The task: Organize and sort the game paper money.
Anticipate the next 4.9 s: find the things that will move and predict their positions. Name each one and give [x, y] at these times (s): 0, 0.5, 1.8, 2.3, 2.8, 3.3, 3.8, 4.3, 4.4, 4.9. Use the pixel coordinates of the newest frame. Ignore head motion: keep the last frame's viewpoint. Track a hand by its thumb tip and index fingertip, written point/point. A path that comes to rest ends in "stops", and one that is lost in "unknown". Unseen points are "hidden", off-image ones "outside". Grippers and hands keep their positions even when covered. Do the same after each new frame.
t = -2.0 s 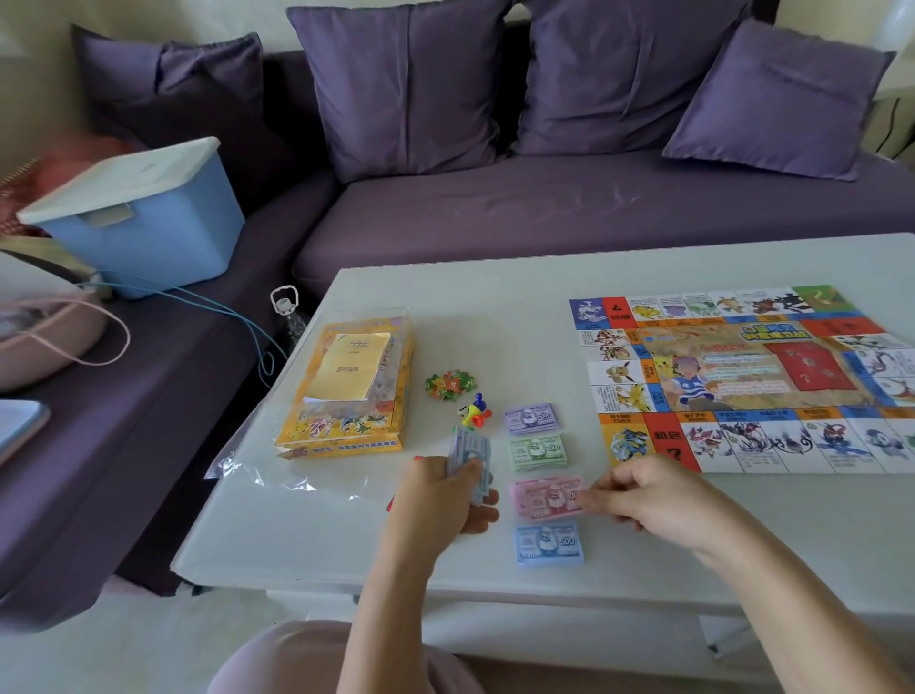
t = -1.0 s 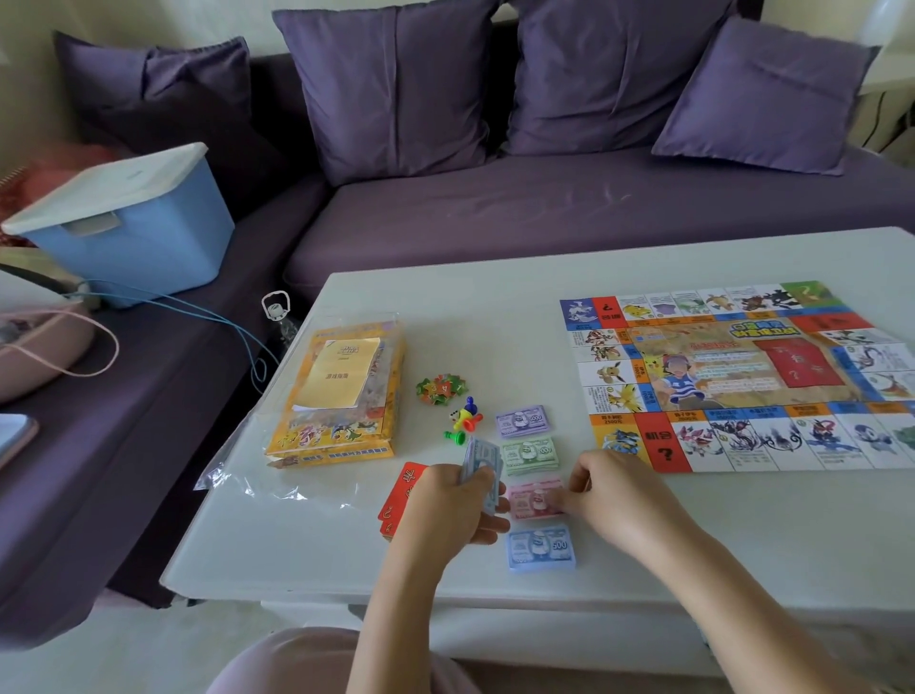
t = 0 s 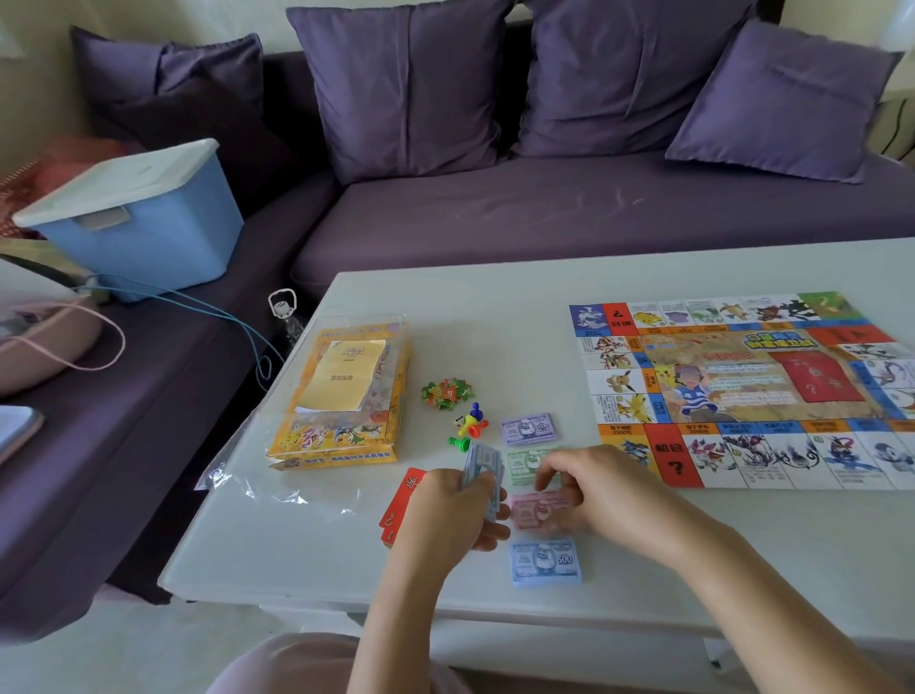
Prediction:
bundle of mixed paper money: [483, 475] [479, 471] [518, 448] [539, 461] [613, 491] [629, 507] [664, 506] [652, 500] [647, 494] [478, 486]
pair of blue play banknotes: hidden hidden [630, 428] [623, 477] [657, 525] [686, 534] [708, 525] [686, 523] [684, 519] [582, 538]
left hand: [484, 470]/[499, 495] [478, 466]/[494, 488] [533, 459]/[551, 443] [596, 500]/[581, 483] [663, 538]/[653, 522] [662, 536]/[653, 548] [698, 526]/[655, 533] [670, 516]/[643, 531] [666, 517]/[648, 534] [486, 502]/[491, 510]
right hand: [532, 519]/[529, 484] [525, 506]/[529, 483] [631, 445]/[625, 445] [656, 464]/[640, 448] [673, 515]/[656, 508] [708, 530]/[711, 523] [720, 536]/[730, 531] [713, 526]/[705, 514] [712, 518]/[712, 509] [621, 538]/[655, 540]

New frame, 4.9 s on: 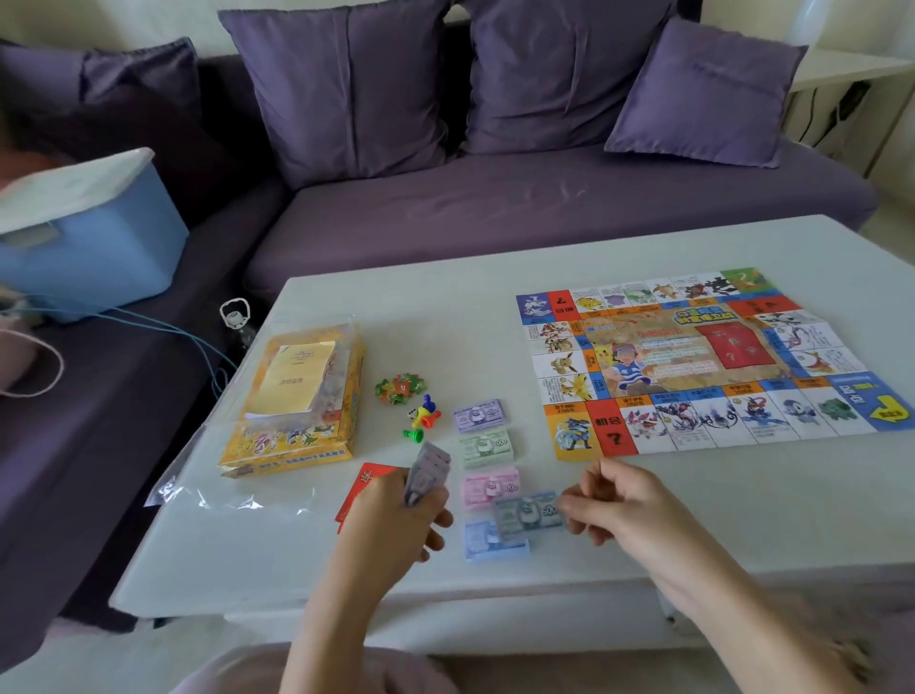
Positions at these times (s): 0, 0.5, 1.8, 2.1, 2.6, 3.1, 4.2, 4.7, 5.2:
bundle of mixed paper money: [427, 474] [436, 496] [486, 481] [496, 473] [416, 421] [423, 414] [417, 417] stops
pair of blue play banknotes: [528, 512] [497, 536] stops
purple play banknote: hidden hidden [505, 470] [530, 483] [489, 398] [475, 412] [475, 404] [474, 389] [474, 397]
left hand: [436, 488]/[441, 495] [438, 517]/[449, 526] [487, 474]/[508, 465] [513, 489]/[526, 472] [415, 411]/[420, 408] [418, 407]/[432, 402] [413, 413]/[431, 403] stops
right hand: [561, 507]/[589, 505] [515, 536]/[543, 526] [495, 491]/[496, 427] [533, 467]/[529, 444] [505, 393]/[512, 402] [487, 403]/[503, 404] [466, 412]/[472, 403] [467, 388]/[471, 386] [470, 396]/[470, 385]

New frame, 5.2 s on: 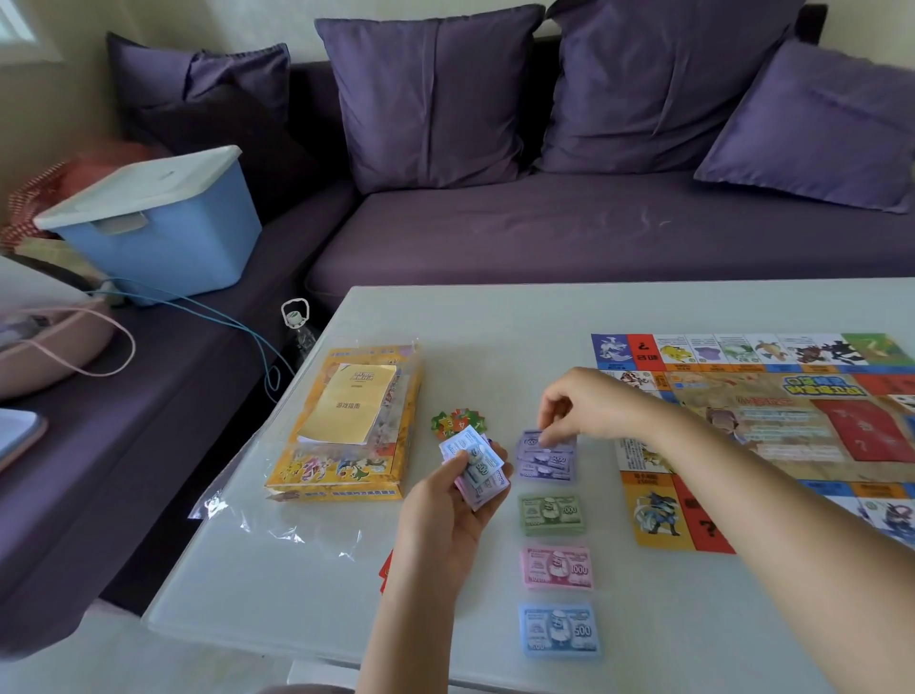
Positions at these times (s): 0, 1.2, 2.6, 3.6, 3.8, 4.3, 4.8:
bundle of mixed paper money: [476, 467] [482, 467] [475, 461] [481, 612] [487, 614] [494, 609] [493, 598]
blue play banknote: [475, 461] [481, 460] [488, 454] [556, 635] [561, 639] [564, 634] [566, 629]
left hand: [471, 457]/[492, 448] [479, 458]/[496, 450] [487, 454]/[499, 438] [483, 579]/[490, 603] [490, 579]/[499, 608] [495, 573]/[498, 601] [494, 563]/[496, 584]
right hand: [538, 449]/[540, 436] [540, 477]/[537, 420] [516, 426]/[522, 425] [548, 630]/[550, 617] [552, 617]/[553, 580] [552, 653]/[551, 591] [551, 637]/[550, 589]

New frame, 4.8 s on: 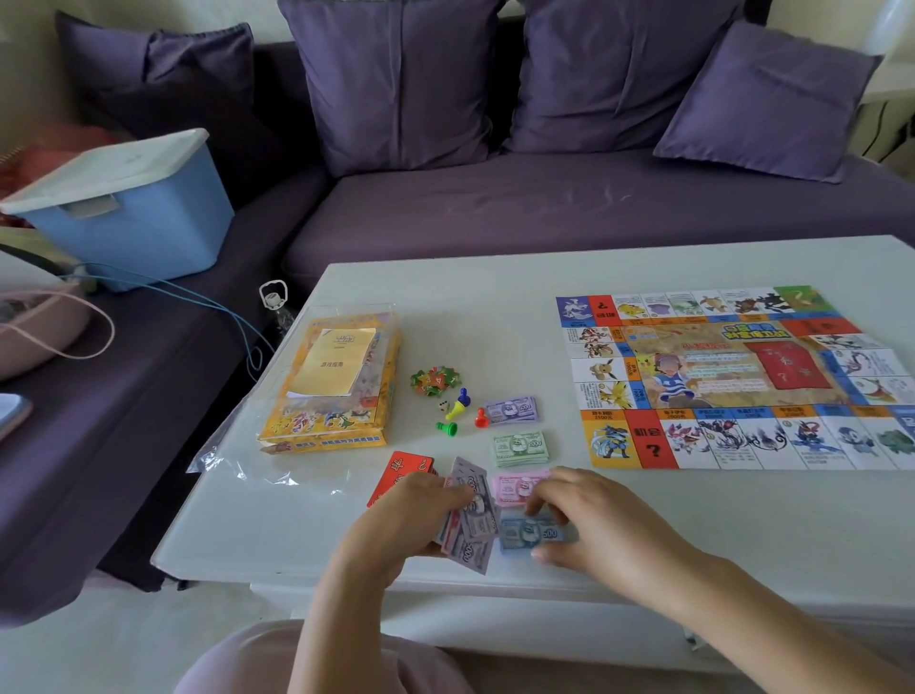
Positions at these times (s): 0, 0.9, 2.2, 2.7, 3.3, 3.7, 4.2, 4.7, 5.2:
bundle of mixed paper money: [469, 515] [491, 459] [456, 412] [449, 409] [436, 410] [440, 406] [451, 401] [424, 411] [436, 428]
few purple play banknotes: hidden [541, 426] [517, 408] [527, 405] [489, 387] [499, 386] [534, 366] [511, 396] [506, 405]
pink play banknote: hidden hidden hidden hidden hidden hidden [478, 398] [445, 404] [452, 416]
left hand: [469, 486]/[471, 505] [512, 472]/[517, 458] [479, 409]/[482, 403] [477, 413]/[476, 401] [470, 403]/[474, 389] [482, 403]/[478, 393] [470, 401]/[477, 394] [440, 405]/[442, 395] [453, 418]/[448, 412]
right hand: [519, 540]/[518, 504] [536, 402]/[534, 389] [533, 400]/[527, 390] [544, 394]/[546, 393] [480, 418]/[494, 416] [486, 413]/[490, 411] [524, 369]/[526, 378] [505, 404]/[499, 389] [509, 416]/[485, 387]

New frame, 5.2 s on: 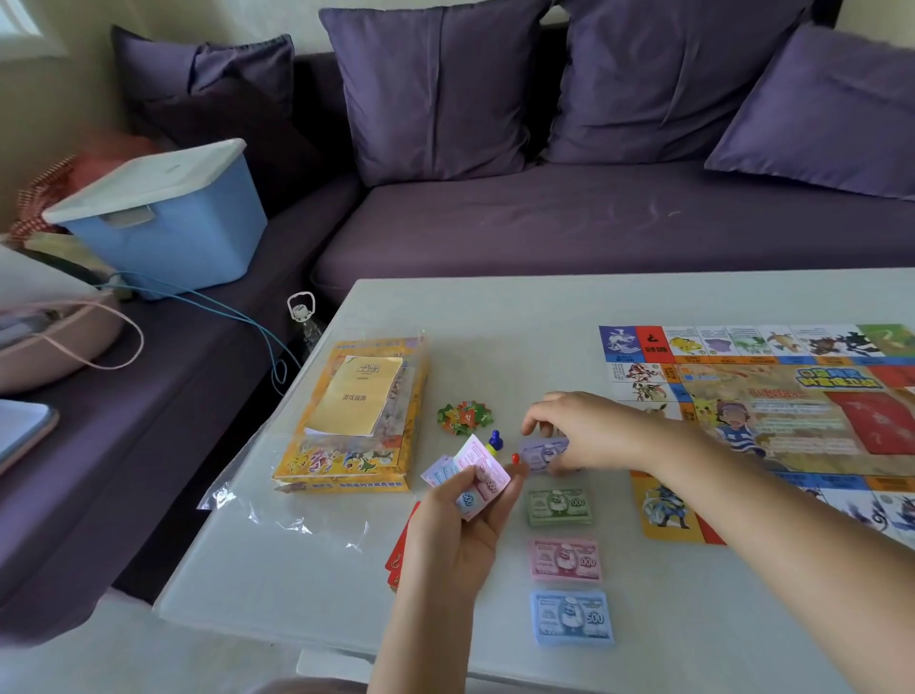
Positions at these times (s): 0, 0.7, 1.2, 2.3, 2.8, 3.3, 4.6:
bundle of mixed paper money: [465, 478] [459, 470] [475, 464] [466, 467] [486, 474] [503, 495] [489, 509]
pink play banknote: [483, 465] [475, 456] [492, 450] [481, 451] [521, 466] [574, 488] [562, 557]
green play banknote: hidden hidden hidden hidden hidden [535, 488] [519, 526]
left hand: [485, 470]/[478, 458] [474, 459]/[474, 448] [486, 461]/[486, 445] [480, 460]/[489, 451] [515, 471]/[523, 462] [532, 496]/[533, 488] [501, 510]/[509, 525]
right hand: [547, 465]/[519, 429] [556, 463]/[530, 428] [546, 468]/[528, 439] [548, 469]/[534, 444] [538, 489]/[538, 490] [576, 497]/[566, 498] [562, 552]/[554, 545]

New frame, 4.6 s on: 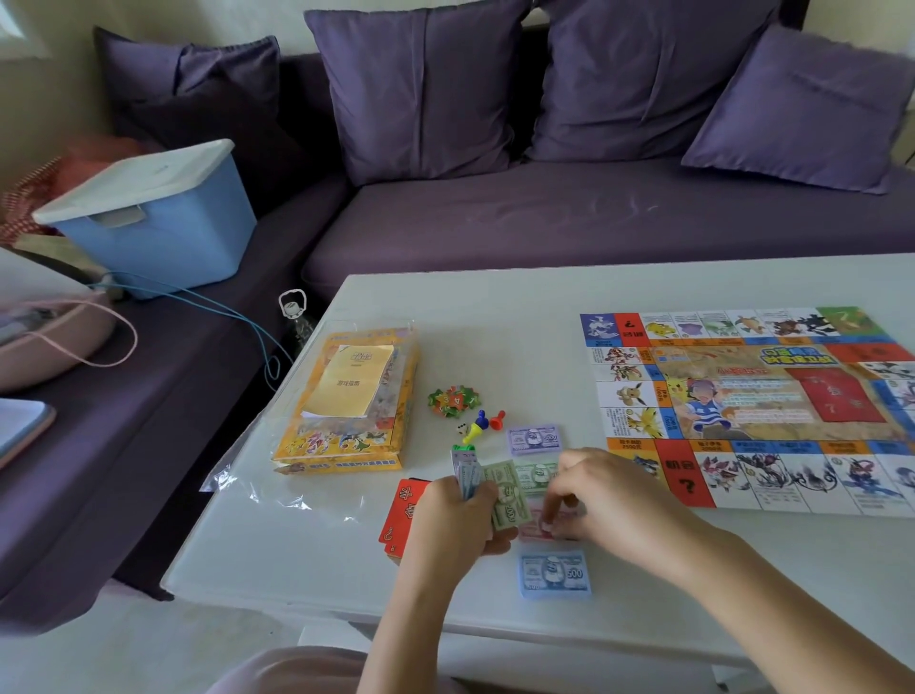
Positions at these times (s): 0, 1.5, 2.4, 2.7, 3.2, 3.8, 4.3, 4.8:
bundle of mixed paper money: [476, 479] [474, 470] [476, 470] [476, 471] [487, 453] [514, 455] [504, 458] [498, 455]
green play banknote: [505, 494] [541, 480] [540, 474] [540, 472] hidden hidden hidden hidden
few blue play banknotes: hidden hidden hidden hidden [496, 451] [567, 438] [565, 470] [570, 468]
left hand: [488, 480]/[495, 492] [488, 464]/[508, 473] [489, 466]/[511, 475] [489, 466]/[511, 476] [521, 449]/[524, 468] [530, 458]/[547, 458] [538, 475]/[544, 457] [538, 470]/[538, 461]
right hand: [545, 517]/[537, 512] [540, 463]/[550, 448] [539, 487]/[529, 475] [532, 481]/[523, 471] [495, 507]/[510, 468] [555, 467]/[550, 453] [564, 492]/[562, 479] [578, 477]/[576, 479]

